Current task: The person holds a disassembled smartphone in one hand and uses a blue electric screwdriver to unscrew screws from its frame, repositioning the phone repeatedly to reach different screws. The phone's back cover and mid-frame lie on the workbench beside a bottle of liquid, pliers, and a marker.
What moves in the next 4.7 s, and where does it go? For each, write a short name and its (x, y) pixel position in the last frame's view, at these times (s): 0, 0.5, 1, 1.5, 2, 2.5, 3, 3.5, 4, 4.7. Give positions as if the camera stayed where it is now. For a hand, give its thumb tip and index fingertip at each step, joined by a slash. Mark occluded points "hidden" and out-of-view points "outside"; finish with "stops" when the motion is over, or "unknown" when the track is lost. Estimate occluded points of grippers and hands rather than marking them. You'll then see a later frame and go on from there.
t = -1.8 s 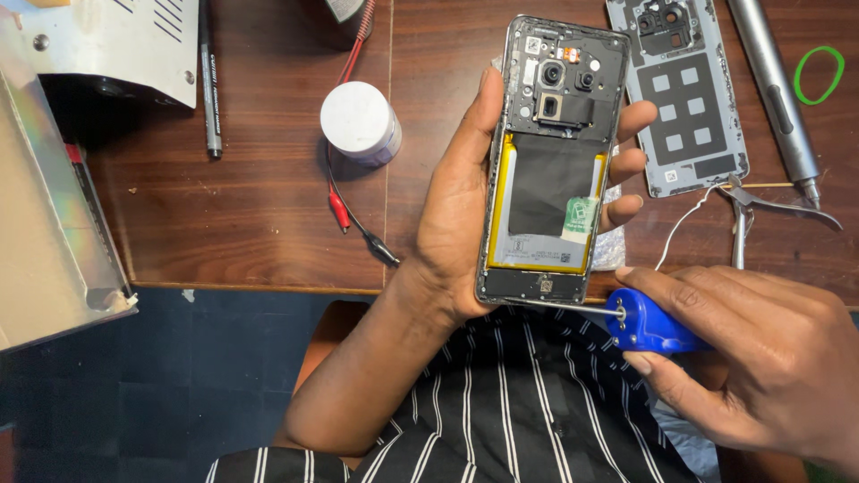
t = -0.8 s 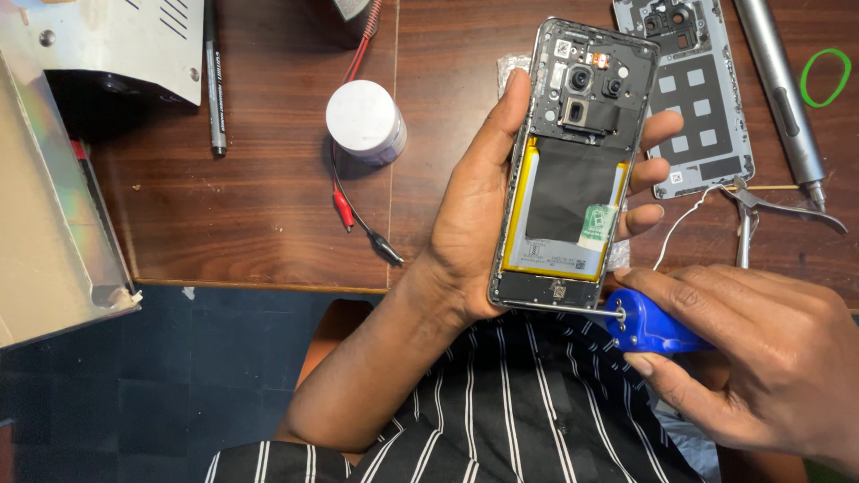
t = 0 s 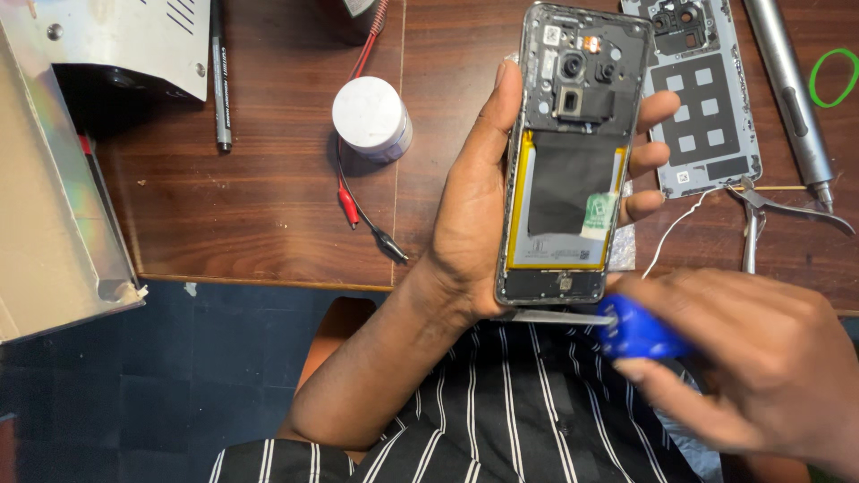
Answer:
disassembled smartphone: (573, 154) (564, 140) (574, 150) (573, 136) (577, 149) (555, 164) (478, 163) hidden hidden hidden
blue electric screwdriver: (643, 330) (726, 317) (712, 323) (726, 334) (701, 330) (728, 332) outside outside outside outside
left hand: (494, 68)/(628, 87) (478, 59)/(616, 74) (494, 63)/(630, 88) (490, 47)/(631, 70) (497, 60)/(636, 81) (488, 70)/(627, 97) (420, 77)/(530, 77) unknown
right hand: (618, 365)/(618, 283) (704, 356)/(705, 257) (699, 366)/(691, 259) (702, 377)/(687, 268) (690, 371)/(673, 265) (706, 363)/(715, 260) outside outside outside (693, 350)/(698, 343)

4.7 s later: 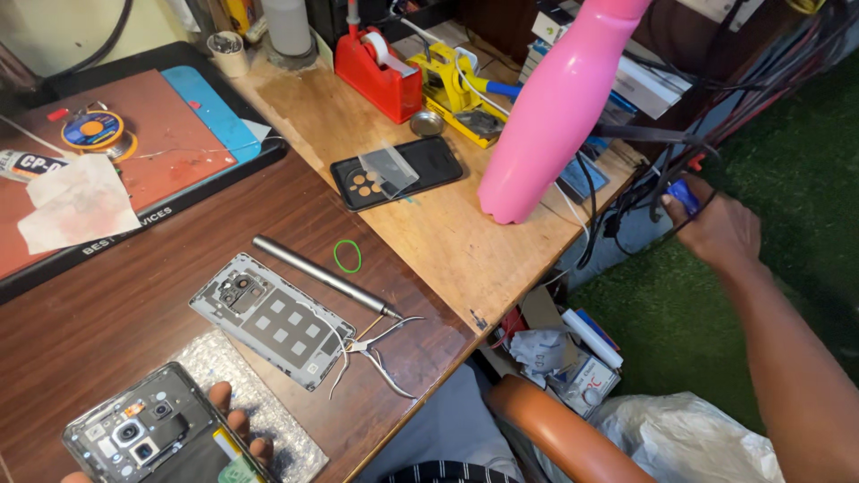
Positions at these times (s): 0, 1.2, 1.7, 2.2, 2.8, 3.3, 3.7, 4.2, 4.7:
disassembled smartphone: hidden (176, 451) (171, 449) (219, 465) (211, 463) (227, 451) stops
blue electric screwdriver: (683, 199) (691, 262) (703, 302) (609, 350) (431, 440) stops
right hand: (508, 394)/(509, 384) (489, 403)/(488, 399) (512, 404)/(508, 390) unknown

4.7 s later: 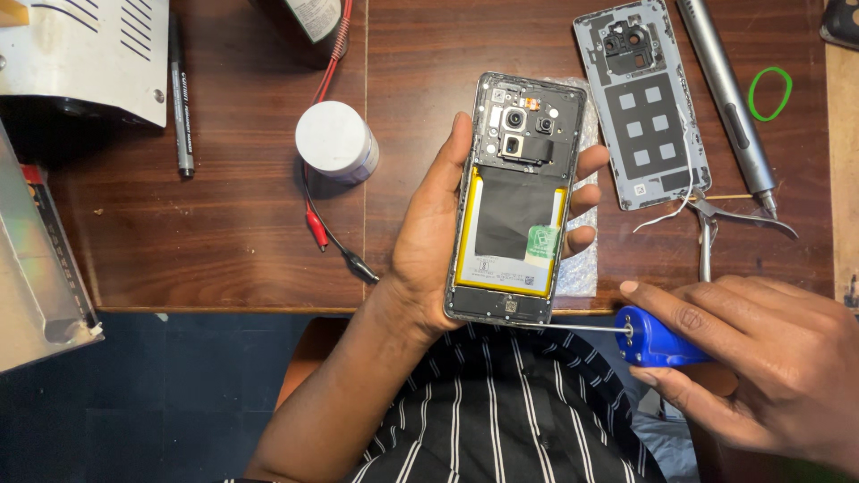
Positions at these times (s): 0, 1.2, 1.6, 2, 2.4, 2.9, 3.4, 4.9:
disassembled smartphone: (515, 199) (518, 199) (520, 198) (522, 199) (524, 199) (525, 198) (528, 197) (461, 168)
blue electric screwdriver: (658, 339) (651, 345) (639, 344) (632, 344) (626, 342) (616, 340) (614, 340) (622, 354)
left hand: (453, 119)/(571, 131) (454, 118)/(573, 135) (456, 118)/(575, 136) (456, 119)/(579, 141) (458, 121)/(581, 144) (459, 120)/(595, 161) (461, 120)/(598, 161) (360, 139)/(471, 97)
right hand: (644, 372)/(634, 281) (639, 379)/(630, 287) (628, 378)/(621, 285) (618, 377)/(614, 285) (613, 377)/(606, 287) (603, 372)/(596, 284) (600, 371)/(594, 285) (602, 383)/(610, 287)

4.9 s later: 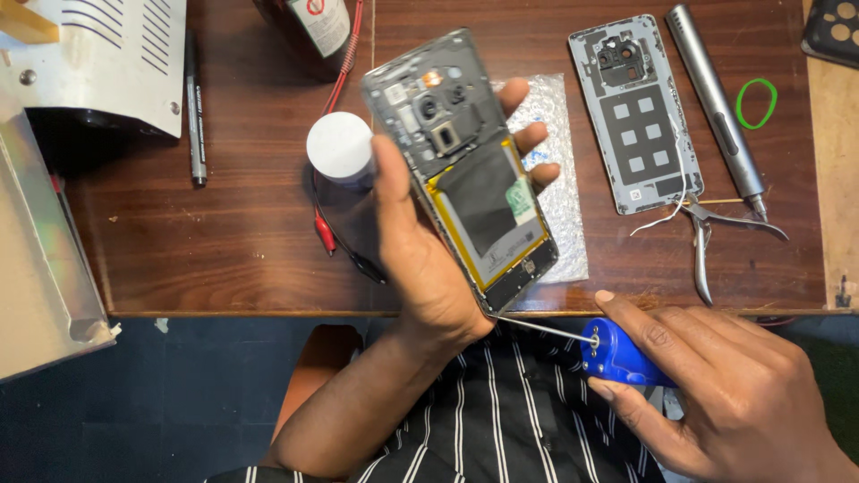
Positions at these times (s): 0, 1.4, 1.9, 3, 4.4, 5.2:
disassembled smartphone: (464, 174) (388, 205) (533, 272) (548, 393) (546, 395) (552, 190)
blue electric screwdriver: (623, 356) (581, 374) (658, 383) (696, 429) (675, 462) (669, 273)
left hand: (369, 147)/(473, 107) (272, 255)/(342, 129) (487, 184)/(589, 234) (525, 300)/(595, 321) (526, 298)/(604, 357) (535, 94)/(610, 154)
right hand: (603, 385)/(609, 290) (551, 384)/(569, 312) (637, 407)/(643, 320) (684, 463)/(678, 358) outside/(660, 392) (650, 300)/(659, 208)

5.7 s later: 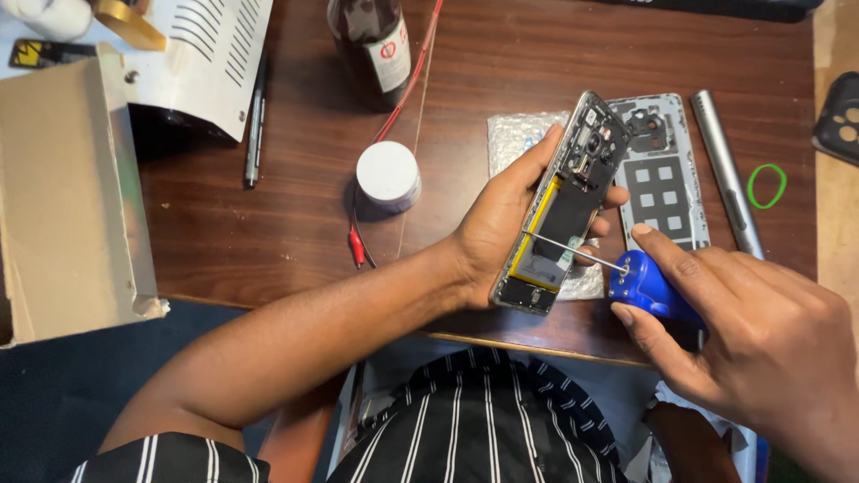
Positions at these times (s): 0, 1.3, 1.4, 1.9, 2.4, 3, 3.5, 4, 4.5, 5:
blue electric screwdriver: (648, 288) (658, 306) (657, 307) (653, 311) (651, 315) (645, 323) (642, 323) (639, 331) (635, 337) (632, 341)
right hand: (627, 310)/(646, 234) (632, 327)/(652, 245) (627, 328)/(652, 247) (628, 332)/(650, 251) (619, 337)/(646, 258) (622, 346)/(641, 264) (618, 344)/(635, 266) (615, 352)/(632, 274) (613, 358)/(625, 278) (611, 361)/(622, 282)

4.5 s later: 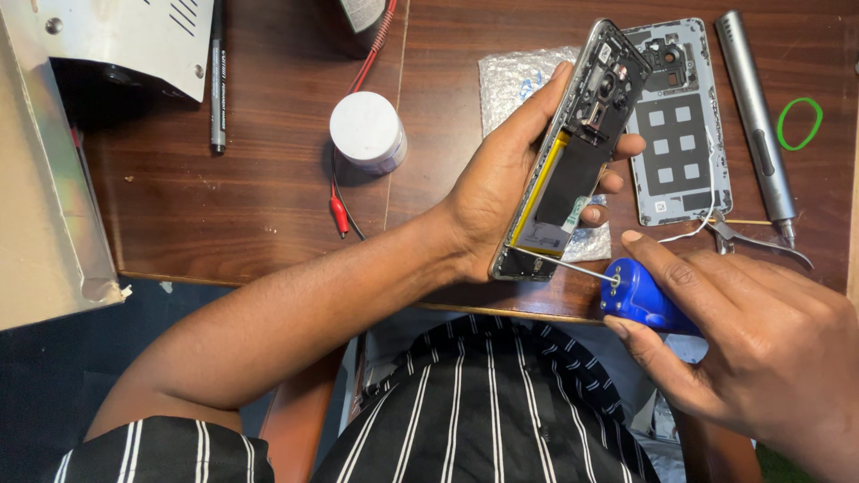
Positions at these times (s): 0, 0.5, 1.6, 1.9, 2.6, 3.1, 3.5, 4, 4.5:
disassembled smartphone: (570, 152) (571, 151) (568, 154) (567, 153) (566, 155) (489, 124) (462, 124) (452, 121) (448, 119)
blue electric screwdriver: (644, 298) (641, 302) (639, 288) (635, 298) (654, 306) (624, 348) (610, 355) (608, 359) (608, 363)
left hand: (554, 68)/(627, 107) (552, 70)/(627, 109) (549, 70)/(627, 108) (546, 70)/(627, 109) (544, 63)/(623, 103) (393, 65)/(507, 34) (363, 81)/(450, 8) (356, 82)/(438, 16) (356, 84)/(438, 16)
right hand: (620, 320)/(634, 235) (618, 324)/(631, 239) (617, 310)/(632, 226) (614, 319)/(625, 231) (634, 334)/(670, 243) (590, 357)/(640, 275) (574, 362)/(616, 287) (571, 368)/(614, 292) (569, 371)/(610, 295)

